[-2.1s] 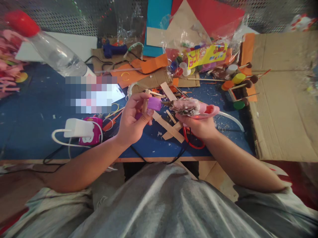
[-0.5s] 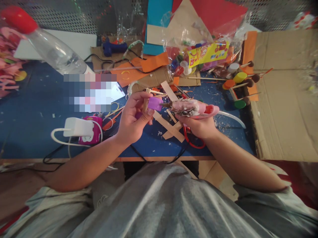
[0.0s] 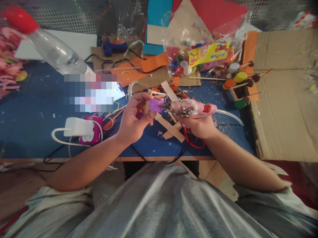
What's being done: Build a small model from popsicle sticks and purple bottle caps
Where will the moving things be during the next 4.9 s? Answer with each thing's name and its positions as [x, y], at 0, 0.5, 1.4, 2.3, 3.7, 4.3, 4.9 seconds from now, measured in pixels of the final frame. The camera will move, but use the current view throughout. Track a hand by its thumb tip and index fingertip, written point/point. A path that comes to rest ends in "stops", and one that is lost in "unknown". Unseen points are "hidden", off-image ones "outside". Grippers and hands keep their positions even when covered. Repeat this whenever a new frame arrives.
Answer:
pink hot glue gun: [191, 109] [202, 105] [194, 108] stops
left hand: [158, 115]/[151, 100] [152, 109]/[146, 95] [158, 112]/[155, 98] [153, 109]/[148, 97] [157, 112]/[150, 98] [156, 112]/[152, 97] [156, 113]/[153, 97]
right hand: [170, 118]/[167, 111] [177, 111]/[175, 104] [173, 114]/[175, 111] [174, 114]/[177, 114] [174, 114]/[175, 111] [175, 114]/[175, 112] [173, 114]/[176, 114]

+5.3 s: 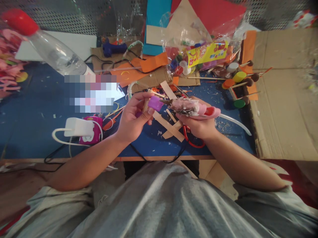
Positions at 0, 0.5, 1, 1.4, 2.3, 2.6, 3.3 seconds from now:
pink hot glue gun: [194, 108] [193, 108] [199, 104] [205, 101] [203, 106] [206, 103] [209, 105]
stick model with purple bottle caps: [153, 104] [152, 104] [152, 103] [158, 109] [165, 115] [164, 111] [165, 112]
left hand: [155, 112]/[152, 97] [155, 113]/[151, 97] [154, 111]/[150, 96] [160, 113]/[161, 102] [166, 121]/[159, 110] [161, 111]/[157, 107] [166, 119]/[160, 113]
right hand: [173, 114]/[175, 114] [174, 114]/[174, 113] [178, 109]/[177, 104] [186, 105]/[180, 115] [171, 123]/[171, 121] [175, 115]/[175, 106] [175, 118]/[178, 114]

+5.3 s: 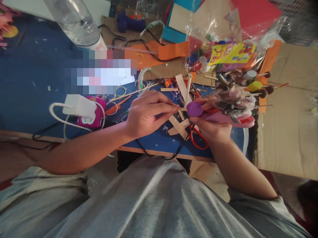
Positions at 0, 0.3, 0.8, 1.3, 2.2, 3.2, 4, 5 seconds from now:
pink hot glue gun: [231, 108] [231, 108] [232, 108] [235, 111] [235, 106] [229, 104] [222, 99] [213, 97]
right hand: [187, 121]/[200, 110] [187, 121]/[201, 111] [188, 121]/[202, 111] [189, 121]/[199, 115] [188, 122]/[202, 117] [187, 122]/[197, 117] [187, 116]/[197, 111] [184, 113]/[196, 109]

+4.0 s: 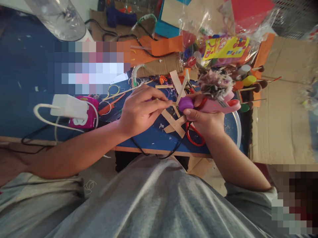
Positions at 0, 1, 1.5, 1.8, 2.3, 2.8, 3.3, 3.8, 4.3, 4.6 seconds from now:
pink hot glue gun: [216, 95] [208, 93] [209, 93] [209, 93] [213, 91] stops
left hand: [167, 106]/[172, 107] [167, 105]/[170, 107] [167, 105]/[169, 107] [167, 104]/[169, 105] [168, 103]/[170, 101] stops
right hand: [182, 113]/[193, 108] [179, 110]/[191, 106] [179, 111]/[192, 106] [180, 112]/[194, 105] [184, 107]/[197, 102] [190, 101]/[197, 103] [188, 103]/[196, 104] stops

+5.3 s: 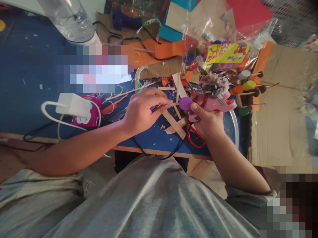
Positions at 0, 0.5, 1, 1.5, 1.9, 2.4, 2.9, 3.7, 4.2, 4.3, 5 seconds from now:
pink hot glue gun: [214, 95] [213, 95] [213, 95] [213, 95] [212, 95] [212, 95] [214, 95] [218, 94] [217, 94] [218, 94] [222, 92]
stick model with purple bottle caps: [173, 104] [173, 104] [173, 104] [173, 104] [173, 104] [173, 105] [174, 104] [174, 105] [174, 101] [174, 98] [162, 88]
left hand: [170, 104]/[171, 104] [169, 104]/[172, 104] [169, 104]/[172, 104] [169, 104]/[172, 104] [169, 104]/[172, 104] [169, 105]/[173, 105] [171, 105]/[173, 104] [172, 106]/[171, 103] [178, 108]/[167, 103] [178, 106]/[166, 99] [169, 95]/[157, 88]
right hand: [189, 105]/[197, 107] [189, 105]/[197, 107] [188, 105]/[197, 107] [188, 105]/[196, 107] [188, 105]/[196, 107] [189, 106]/[195, 108] [190, 106]/[197, 107] [200, 98]/[199, 103] [201, 96]/[197, 100] [201, 96]/[196, 100] [204, 94]/[200, 98]

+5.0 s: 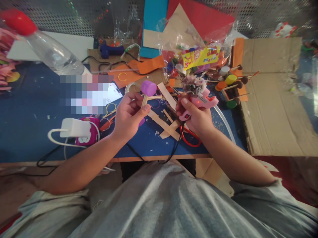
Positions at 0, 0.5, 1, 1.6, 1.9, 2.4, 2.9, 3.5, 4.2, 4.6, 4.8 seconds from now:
pink hot glue gun: [197, 95] [197, 95] [195, 98] [191, 103] [203, 93] [209, 84] [206, 75] [185, 78] [165, 103] [180, 97] [182, 97]
stick model with purple bottle caps: [145, 101] [142, 100] [143, 102] [146, 100] [142, 100] [153, 107] [162, 120] [128, 93] [114, 94] [133, 95] [138, 98]
cross-shaped wooden stick piece: [167, 128] [167, 128] [167, 128] [167, 128] [167, 128] [167, 128] [167, 128] [167, 128] [162, 123] [163, 117] [165, 120]
left hand: [151, 106]/[142, 101] [144, 98]/[142, 98] [147, 95]/[145, 99] [152, 107]/[147, 101] [145, 102]/[146, 98] [160, 113]/[157, 107] [168, 127]/[161, 128] [136, 92]/[133, 97] [122, 91]/[119, 91] [141, 97]/[139, 96] [144, 99]/[143, 100]
right hand: [181, 99]/[182, 102] [184, 99]/[183, 103] [184, 103]/[182, 108] [178, 107]/[177, 113] [188, 96]/[189, 103] [202, 82]/[197, 87] [197, 74]/[198, 77] [176, 74]/[177, 82] [158, 101]/[161, 107] [176, 92]/[176, 103] [176, 96]/[176, 106]

